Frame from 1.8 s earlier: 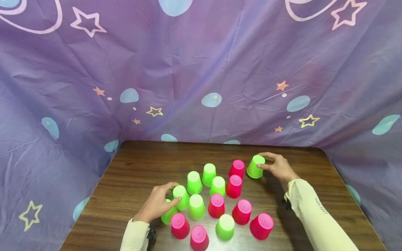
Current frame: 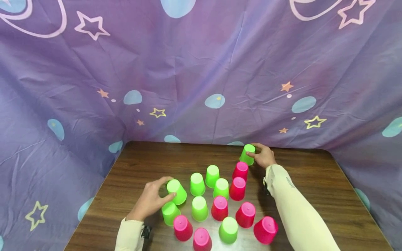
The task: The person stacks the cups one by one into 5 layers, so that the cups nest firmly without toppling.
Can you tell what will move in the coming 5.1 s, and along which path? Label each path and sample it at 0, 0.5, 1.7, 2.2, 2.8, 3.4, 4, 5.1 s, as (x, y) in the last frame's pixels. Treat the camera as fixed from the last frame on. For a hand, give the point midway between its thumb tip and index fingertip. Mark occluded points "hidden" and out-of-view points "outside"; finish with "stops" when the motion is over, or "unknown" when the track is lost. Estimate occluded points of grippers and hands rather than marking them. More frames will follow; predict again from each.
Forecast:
green plastic cup: (177, 192) (177, 181) (207, 158) (220, 154) (229, 153) (234, 152) (230, 154) (230, 154)
pink plastic cup: (266, 230) (266, 230) (266, 230) (266, 230) (266, 230) (267, 229) (266, 228) (266, 216)
left hand: (181, 184) (183, 174) (212, 153) (225, 150) (235, 149) (238, 148) (228, 147) (209, 173)
right hand: (254, 147) (261, 146) (267, 194) (268, 203) (267, 206) (267, 218) (271, 222) (271, 207)

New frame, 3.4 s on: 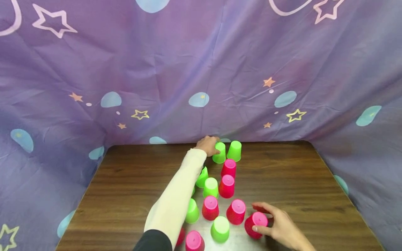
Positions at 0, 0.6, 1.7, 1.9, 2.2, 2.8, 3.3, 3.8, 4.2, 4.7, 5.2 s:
pink plastic cup: (256, 224) (256, 224) (255, 212) (255, 206) (252, 194) (243, 174) (231, 166) (220, 158) (211, 152) (205, 153) (202, 156)
left hand: (225, 146) (215, 146) (197, 173) (194, 178) (192, 179) (190, 181) (191, 182) (187, 181) stops
right hand: (256, 213) (259, 217) (259, 203) (258, 197) (256, 186) (247, 166) (237, 159) (223, 152) (216, 145) (209, 147) (207, 150)

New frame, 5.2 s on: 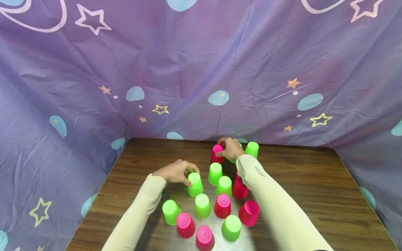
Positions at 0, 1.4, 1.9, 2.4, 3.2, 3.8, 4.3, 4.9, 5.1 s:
green plastic cup: (195, 184) (192, 181) (192, 179) (193, 168) (204, 158) (207, 155) (209, 153) stops
left hand: (201, 179) (198, 176) (198, 174) (201, 163) (211, 153) (214, 150) (216, 147) (215, 146) (213, 146)
right hand: (223, 149) (225, 145) (227, 145) (236, 139) (264, 166) (272, 190) (276, 204) (270, 209) (267, 208)

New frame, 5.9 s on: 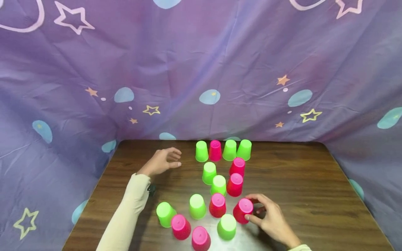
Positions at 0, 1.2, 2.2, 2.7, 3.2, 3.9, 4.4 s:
pink plastic cup: (243, 211) (249, 199) (257, 173) (259, 163) (260, 155) (260, 152) (260, 151)
green plastic cup: (166, 215) (167, 214) (166, 215) (165, 215) (162, 213) (164, 196) (175, 176)
left hand: (188, 158) (170, 200) (170, 208) (169, 207) (166, 207) (168, 188) (180, 170)
right hand: (249, 205) (255, 193) (264, 165) (265, 155) (266, 148) (267, 145) (267, 145)

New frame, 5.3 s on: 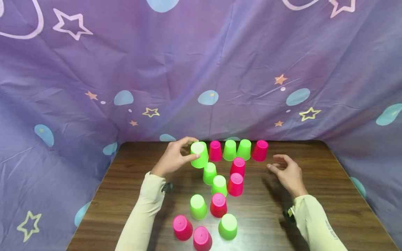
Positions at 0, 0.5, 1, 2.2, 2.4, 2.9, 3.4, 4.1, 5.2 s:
green plastic cup: (199, 155) (203, 141) (208, 137) stops
green plastic cup: (228, 227) (228, 227) (228, 227) (227, 228) (228, 229) (232, 226) (234, 219) (236, 203) (233, 172)
left hand: (205, 148) (209, 134) (215, 131) (212, 131) (213, 130) (207, 133) (201, 144) (194, 162) (188, 195)
right hand: (274, 160) (251, 198) (237, 223) (233, 223) (234, 223) (237, 220) (240, 215) (242, 197) (239, 167)

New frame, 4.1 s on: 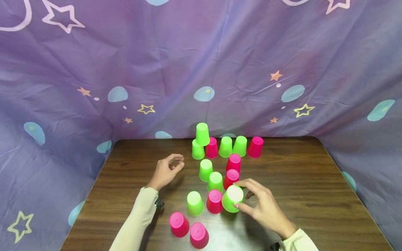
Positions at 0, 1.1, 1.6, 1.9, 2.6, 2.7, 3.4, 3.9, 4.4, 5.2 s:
green plastic cup: (232, 199) (230, 169) (224, 154) (223, 149) (220, 137) (220, 135) (218, 133) stops
pink plastic cup: (179, 224) (179, 224) (179, 224) (179, 227) (179, 227) (179, 227) (179, 227) (178, 226) (175, 212) (196, 167)
left hand: (190, 159) (185, 193) (184, 208) (183, 215) (184, 221) (185, 221) (185, 221) (184, 219) (180, 204) (200, 162)
right hand: (238, 193) (236, 164) (230, 148) (227, 143) (225, 131) (225, 129) (224, 127) (225, 126) (238, 128) (243, 158)

